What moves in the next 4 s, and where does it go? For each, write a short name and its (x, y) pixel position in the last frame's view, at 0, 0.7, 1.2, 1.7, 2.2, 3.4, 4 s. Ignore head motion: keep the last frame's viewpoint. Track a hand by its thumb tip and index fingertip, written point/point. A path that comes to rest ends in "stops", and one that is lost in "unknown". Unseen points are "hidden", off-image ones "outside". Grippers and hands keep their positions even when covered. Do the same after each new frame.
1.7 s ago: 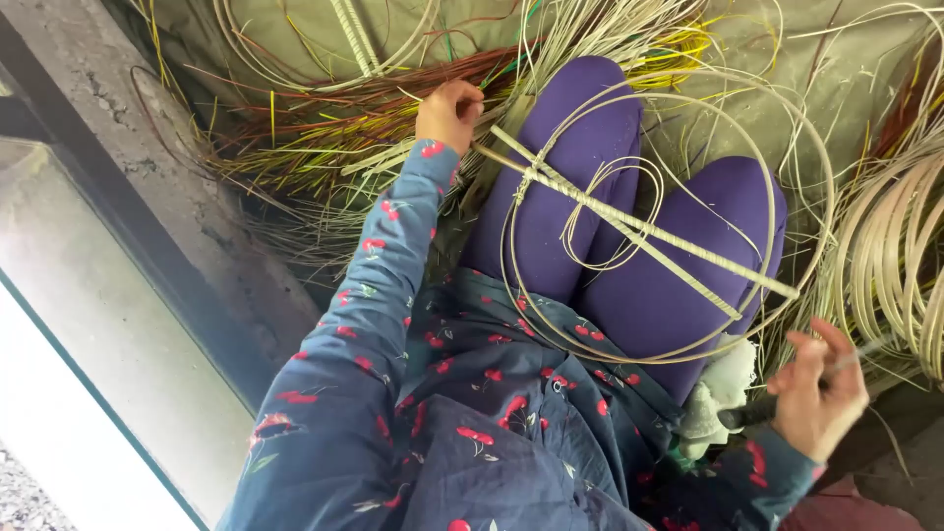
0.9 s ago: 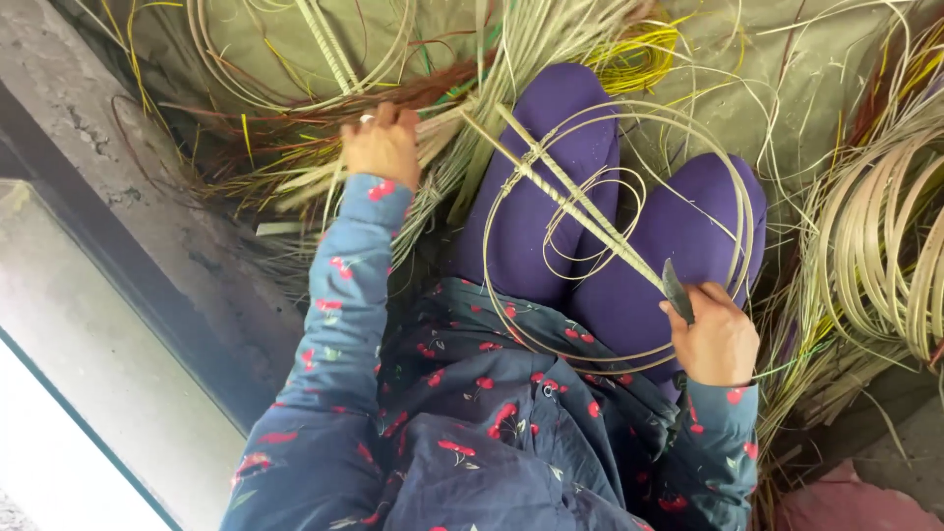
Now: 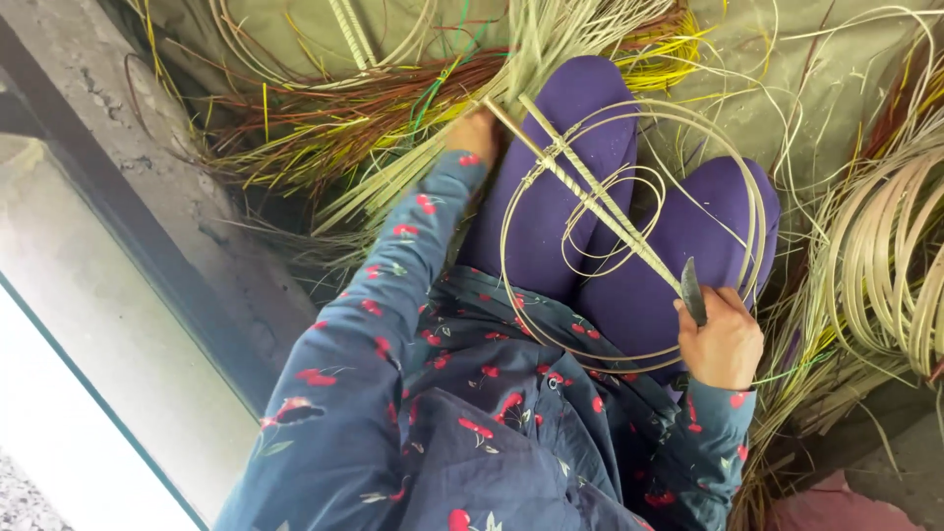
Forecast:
bundle of pale bamboo strips: (450, 140) (467, 120) (476, 121) (472, 119) (484, 106) (493, 98) (502, 114)
left hand: (493, 132)/(491, 129) (482, 127)/(480, 120) (464, 136)/(456, 119) (409, 159)/(405, 159) (470, 136)/(467, 125) (491, 91)/(492, 82) (374, 176)/(372, 176)

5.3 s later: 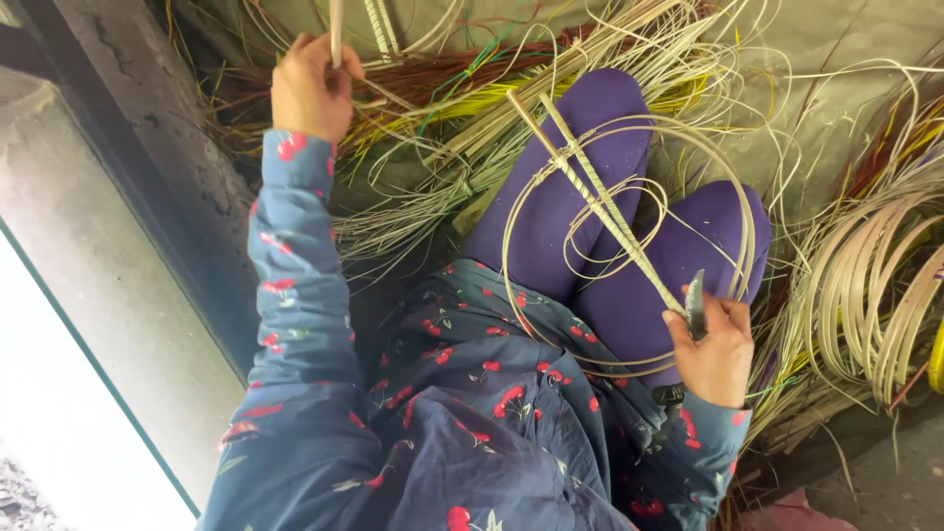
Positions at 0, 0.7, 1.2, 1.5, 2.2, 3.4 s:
cane hoop frame with wrapped sticks: (622, 239) (635, 239) (635, 239) (635, 239) (628, 231) (656, 253)
dark curved knife: (696, 313) (837, 444) (705, 408) (711, 392) (742, 371) (652, 373)
flat tan bamboo stick: (336, 27) (716, 273) (624, 231) (621, 222) (614, 211) (688, 220)
left hand: (327, 86)/(351, 78) (612, 174)/(618, 163) (535, 139)/(530, 138) (557, 147)/(547, 153) (566, 130)/(560, 127) (707, 143)/(684, 135)
right hand: (670, 318)/(691, 292) (881, 400)/(877, 395) (753, 344)/(752, 345) (749, 349)/(750, 350) (721, 366)/(746, 363) (654, 393)/(660, 356)

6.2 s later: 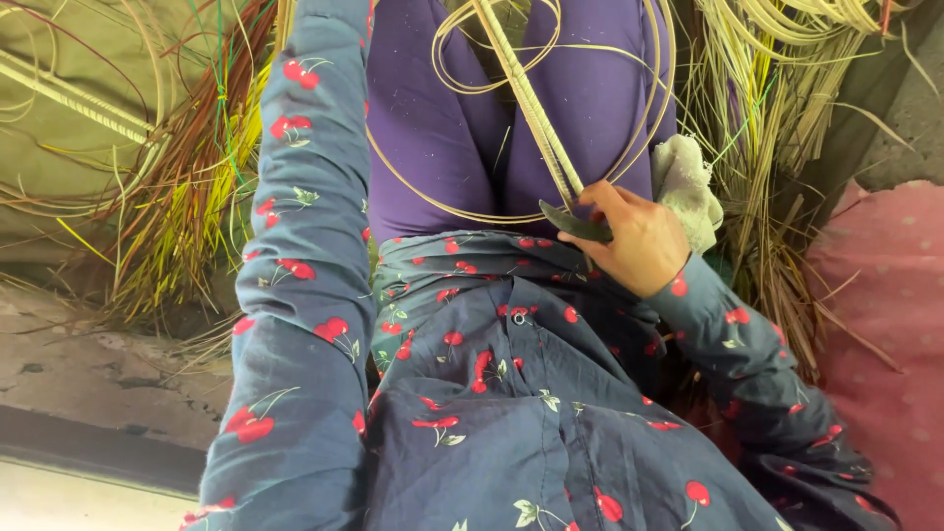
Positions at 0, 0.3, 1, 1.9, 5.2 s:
cane hoop frame with wrapped sticks: hidden (500, 97) (489, 135) (502, 128) (541, 112)
dark curved knife: (581, 227) (624, 205) (633, 248) (633, 231) (639, 130)
flat tan bamboo stick: (512, 66) (513, 88) (490, 92) (476, 88) (559, 101)
right hand: (569, 242)/(585, 206) (591, 219)/(612, 186) (601, 263)/(607, 236) (603, 255)/(599, 230) (689, 134)/(634, 110)

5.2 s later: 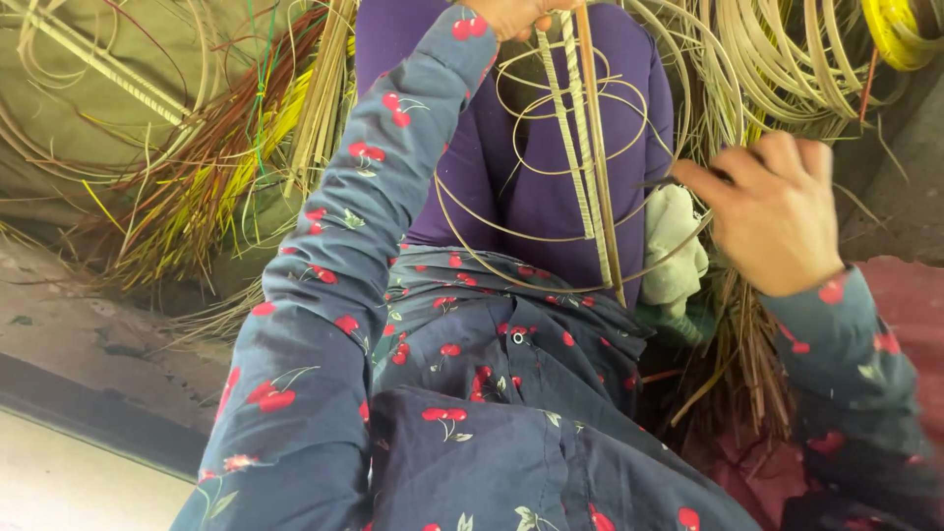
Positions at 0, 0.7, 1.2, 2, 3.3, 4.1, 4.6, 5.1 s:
cane hoop frame with wrapped sticks: (578, 148) (571, 160) (578, 155) (581, 163) (579, 161) (581, 163) (588, 161) (593, 165)
dark curved knife: (681, 177) (628, 166) (636, 168) (635, 178) (644, 174) (638, 179) (636, 183) (658, 192)
flat tan bamboo stick: (597, 140) (589, 139) (599, 132) (602, 131) (599, 127) (603, 126) (610, 125) (618, 125)
left hand: outside/(560, 22) (566, 17)/(562, 4) (589, 11)/(582, 3) (591, 22)/(588, 7) (593, 23)/(592, 13) (603, 21)/(595, 9) (622, 37)/outside (626, 45)/(629, 8)
right hand: (725, 187)/(680, 159) (658, 172)/(626, 152) (670, 172)/(640, 153) (662, 179)/(648, 174) (665, 191)/(648, 173) (656, 199)/(638, 178) (655, 193)/(645, 176) (678, 208)/(663, 183)

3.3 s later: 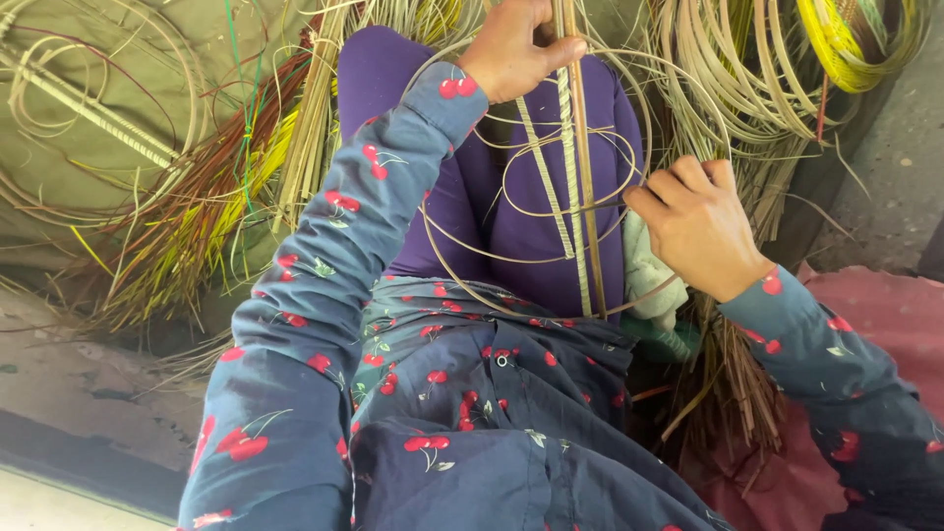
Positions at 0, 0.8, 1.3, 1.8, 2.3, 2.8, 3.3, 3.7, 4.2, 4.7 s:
dark curved knife: (627, 192) (622, 197) (620, 201) (642, 208) (654, 212) (650, 208) (646, 206) (647, 203) (648, 206) (646, 195)
left hand: (573, 50)/(571, 41) (582, 49)/(574, 37) (601, 63)/(596, 29) (605, 71)/(606, 37) (591, 75)/(583, 41) (592, 72)/(585, 31) (589, 70)/(589, 29) (594, 70)/(592, 29) (590, 76)/(582, 43) (595, 75)/(595, 27)
right hand: (648, 208)/(631, 192) (640, 216)/(621, 196) (639, 210)/(628, 194) (661, 224)/(645, 200) (642, 208)/(669, 217) (632, 206)/(659, 210) (632, 204)/(659, 211) (630, 199)/(657, 208) (610, 224)/(644, 202) (598, 224)/(644, 205)

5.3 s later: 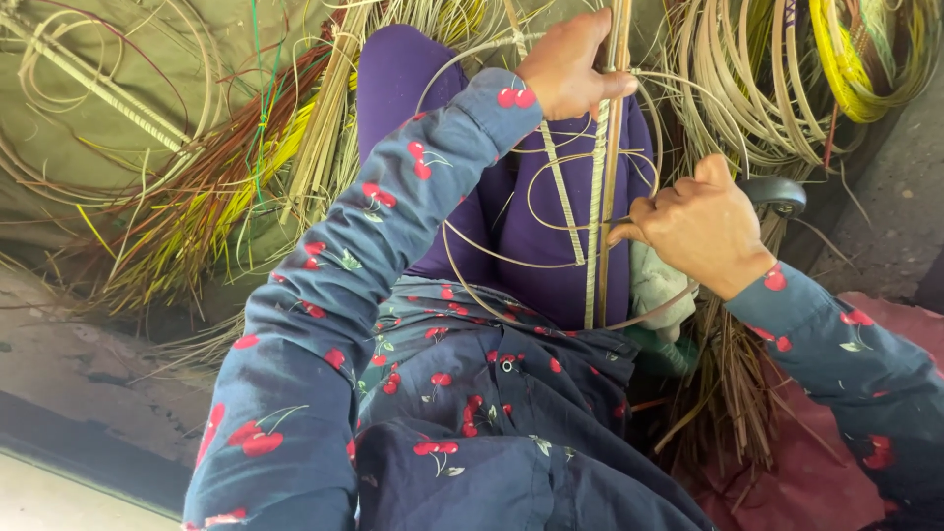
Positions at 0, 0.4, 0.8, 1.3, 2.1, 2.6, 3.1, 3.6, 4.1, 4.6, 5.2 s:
dark curved knife: (664, 207) (663, 209) (659, 207) (653, 209) (649, 209) (648, 213) (647, 211) (640, 212) (643, 212) (648, 210) (701, 168)
flat tan bamboo stick: (612, 156) (611, 159) (607, 160) (606, 162) (602, 158) (597, 159) stops
left hand: (621, 87)/(622, 45) (623, 86)/(625, 38) (622, 82)/(627, 45) (622, 86)/(621, 50) (613, 86)/(616, 48) (607, 85)/(604, 47) (604, 84)/(599, 54) (603, 89)/(608, 47) (603, 94)/(606, 58) (599, 86)/(597, 52) (600, 88)/(595, 57)
right hand: (613, 230)/(661, 219) (611, 230)/(662, 220) (609, 229)/(660, 218) (607, 232)/(654, 220) (607, 229)/(650, 218) (605, 231)/(646, 220) (604, 225)/(646, 218) (600, 223)/(641, 220) (604, 238)/(645, 225) (612, 225)/(649, 216) (674, 164)/(668, 160)

